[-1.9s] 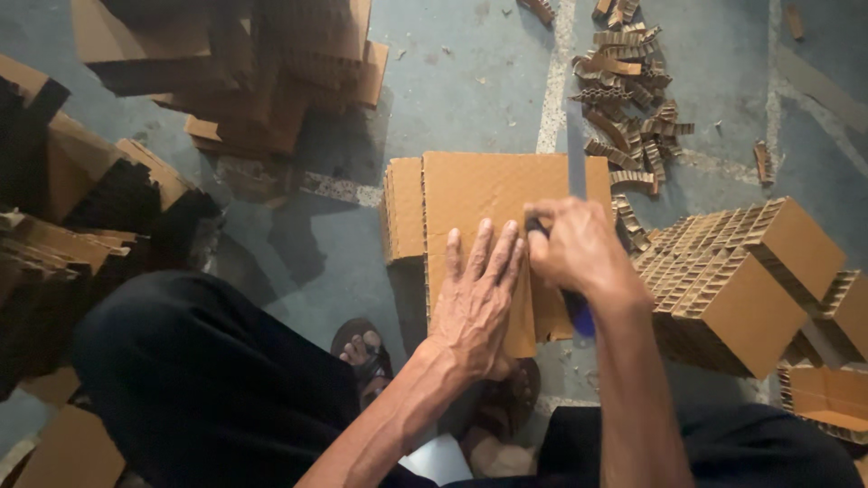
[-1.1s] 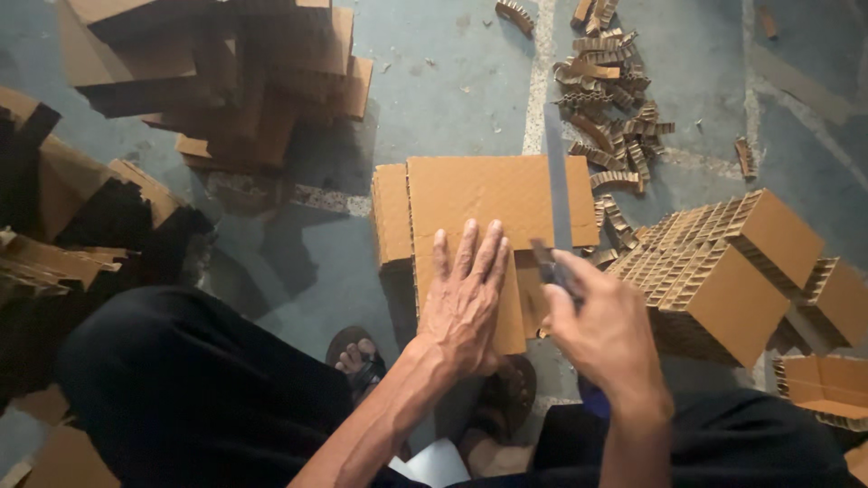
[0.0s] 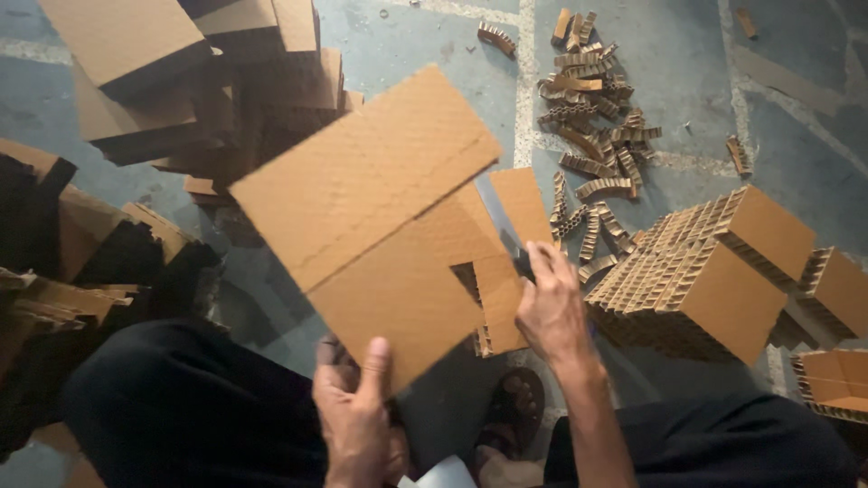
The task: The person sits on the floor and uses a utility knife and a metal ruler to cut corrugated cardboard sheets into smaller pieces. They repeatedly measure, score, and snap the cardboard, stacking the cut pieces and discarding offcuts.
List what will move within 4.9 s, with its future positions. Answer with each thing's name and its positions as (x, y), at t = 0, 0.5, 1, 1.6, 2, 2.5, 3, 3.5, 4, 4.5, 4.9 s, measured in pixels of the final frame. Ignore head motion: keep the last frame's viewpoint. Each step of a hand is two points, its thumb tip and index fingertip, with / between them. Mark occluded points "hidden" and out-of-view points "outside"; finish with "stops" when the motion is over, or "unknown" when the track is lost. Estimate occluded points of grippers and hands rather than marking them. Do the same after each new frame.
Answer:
black and blue utility knife: (529, 268) (552, 266) stops
scored honeycomb cardboard sheet: (380, 224) (467, 272) (476, 368) (508, 372) (506, 384) (510, 401) (496, 461) outside outside outside (519, 485)
cardboard offcut strip: hidden hidden hidden hidden hidden hidden hidden hidden hidden (554, 476) (556, 455)
left hand: (378, 343)/(366, 323) (456, 379)/(400, 330) (433, 386)/(449, 341) (478, 446)/(444, 384) (486, 465)/(461, 403) (473, 454)/(463, 390) (435, 480)/(457, 441) outside outside outside outside/(513, 480)
right hand: (528, 281)/(535, 244) (549, 368)/(543, 326) (599, 413)/(551, 392) (585, 421)/(609, 328) (609, 393)/(565, 344) (580, 422)/(558, 370) (517, 478)/(504, 413) outside/(514, 454) outside/(529, 455) outside/(571, 400) (552, 472)/(553, 434)

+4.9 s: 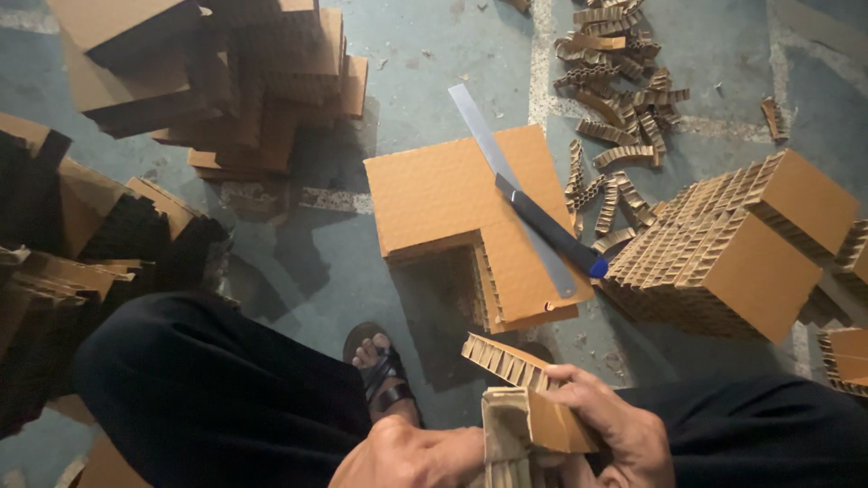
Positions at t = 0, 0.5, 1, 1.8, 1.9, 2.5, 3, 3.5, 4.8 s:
scored honeycomb cardboard sheet: (513, 447) (512, 450) (493, 442) (531, 437) (524, 428) (520, 427) (516, 429) (507, 415) (553, 364)
cardboard offcut strip: (553, 420) (547, 410) (534, 382) (615, 313) (810, 337) (487, 116) stops
cardboard offcut strip: hidden hidden hidden hidden (599, 403) (589, 397) (584, 378) (582, 367) (444, 63)
left hand: (467, 456)/(505, 442) (473, 456)/(504, 438) (424, 447)/(453, 432) (452, 432)/(471, 414) (449, 431)/(469, 413) (445, 428)/(459, 408) (448, 422)/(457, 404) (446, 426)/(452, 409) (518, 391)/(485, 296)
right hand: (547, 435)/(550, 399) (553, 411)/(550, 399) (608, 450)/(590, 365) (606, 365)/(609, 357) (674, 338)/(678, 330) (575, 417)/(582, 365) (583, 363)/(588, 358) (590, 368)/(596, 339) (586, 383)/(604, 313)

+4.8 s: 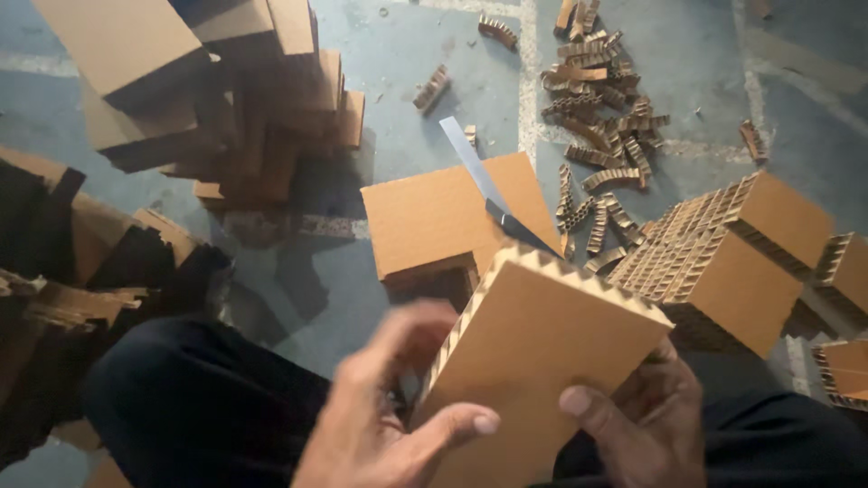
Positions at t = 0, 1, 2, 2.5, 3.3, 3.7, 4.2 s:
scored honeycomb cardboard sheet: (536, 373) (511, 447) (519, 427) (525, 422) (830, 470) outside hidden
small honeycomb cardboard square: hidden (483, 366) (481, 345) (491, 325) (600, 370) (684, 316) (746, 276)
cardboard offcut strip: hidden (527, 423) (562, 407) (546, 264) (527, 91) stops
left hand: (499, 399)/(468, 309) (526, 462)/(496, 429) (476, 451)/(514, 416) (474, 433)/(494, 391) outside/(746, 451) outside (477, 261)/(478, 168)
right hand: (571, 391)/(586, 323) (538, 456)/(543, 397) (578, 415)/(585, 365) (798, 330)/(806, 321) (687, 434)/(671, 347) (814, 354)/(852, 330) (756, 327)/(766, 318)

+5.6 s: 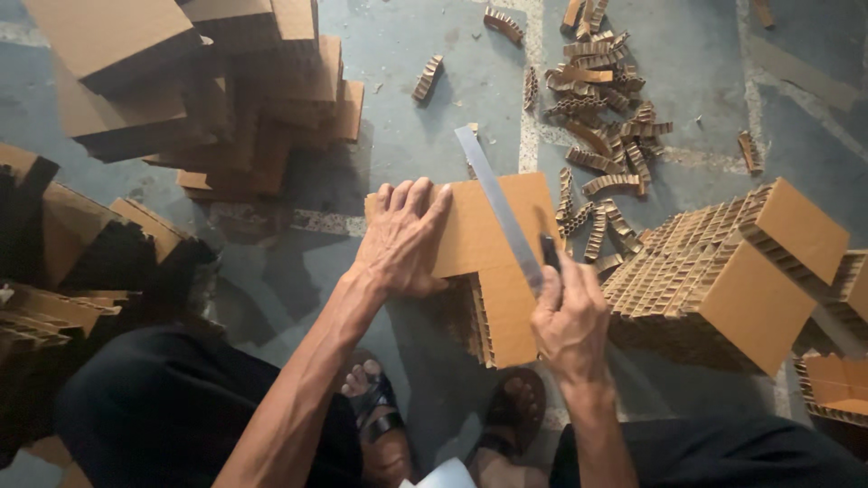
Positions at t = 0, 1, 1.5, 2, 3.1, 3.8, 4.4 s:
black and blue utility knife: (552, 260) (491, 244) (500, 266) (566, 334) (552, 392) stops
metal ruler: (506, 217) (483, 177) (483, 177) (510, 235) (487, 259) stops
left hand: (440, 288)/(441, 185) (441, 290)/(434, 186) (441, 289)/(436, 186) (448, 299)/(445, 187) (480, 310)/(472, 193) stops
right hand: (545, 270)/(550, 244) (473, 215)/(472, 189) (487, 238)/(476, 222) (541, 339)/(557, 309) (513, 376)/(518, 357) stops

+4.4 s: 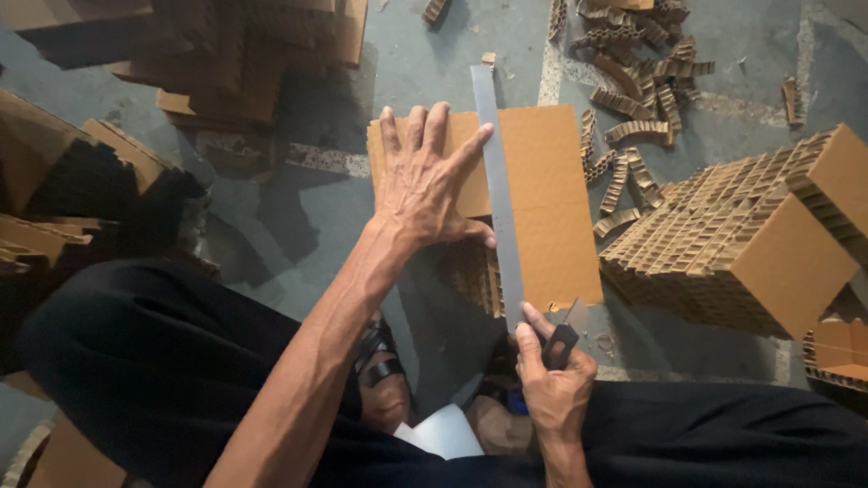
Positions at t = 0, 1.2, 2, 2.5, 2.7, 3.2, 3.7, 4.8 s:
black and blue utility knife: (559, 348) (558, 350) (560, 351) (561, 351) (561, 351) (550, 346) (566, 339) (526, 180)
right hand: (520, 330)/(524, 308) (521, 332)/(525, 309) (522, 332)/(527, 310) (522, 334)/(527, 310) (522, 332)/(526, 311) (516, 329)/(521, 308) (536, 332)/(544, 311) (512, 140)/(513, 114)

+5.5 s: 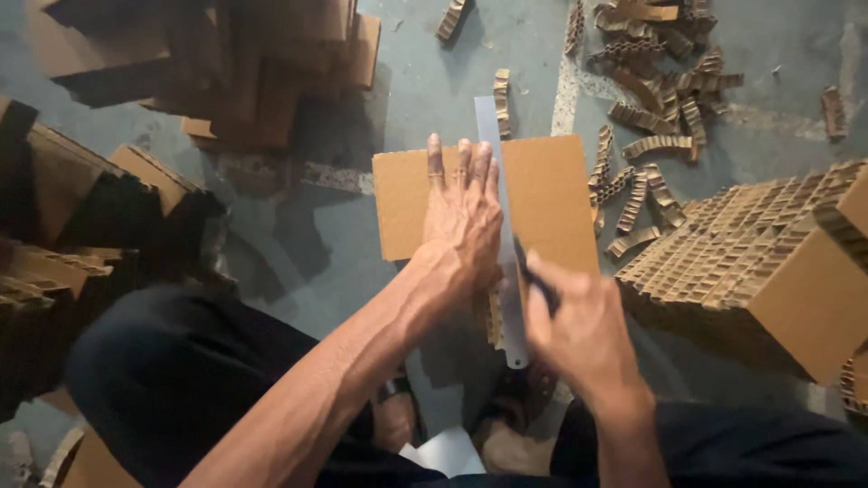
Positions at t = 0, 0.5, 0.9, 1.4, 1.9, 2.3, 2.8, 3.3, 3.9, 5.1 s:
black and blue utility knife: (541, 289) (558, 435) (560, 369) (595, 409) (620, 389) (547, 247) (536, 204) (547, 193) (570, 316) (543, 410)
metal ruler: (503, 233) (507, 256) (505, 258) (536, 257) (557, 244) (531, 254) stops
left hand: (493, 286)/(488, 160) (497, 289)/(485, 156) (495, 289)/(482, 153) (479, 268)/(479, 149) stops
right hand: (534, 283)/(530, 250) (559, 430)/(556, 387) (522, 349)/(539, 360) (572, 366)/(596, 380) (604, 354)/(616, 350) (545, 249)/(559, 212) (526, 185)/(532, 154) (535, 167)/(523, 150) (557, 303)/(545, 277) (534, 398)/(541, 364)

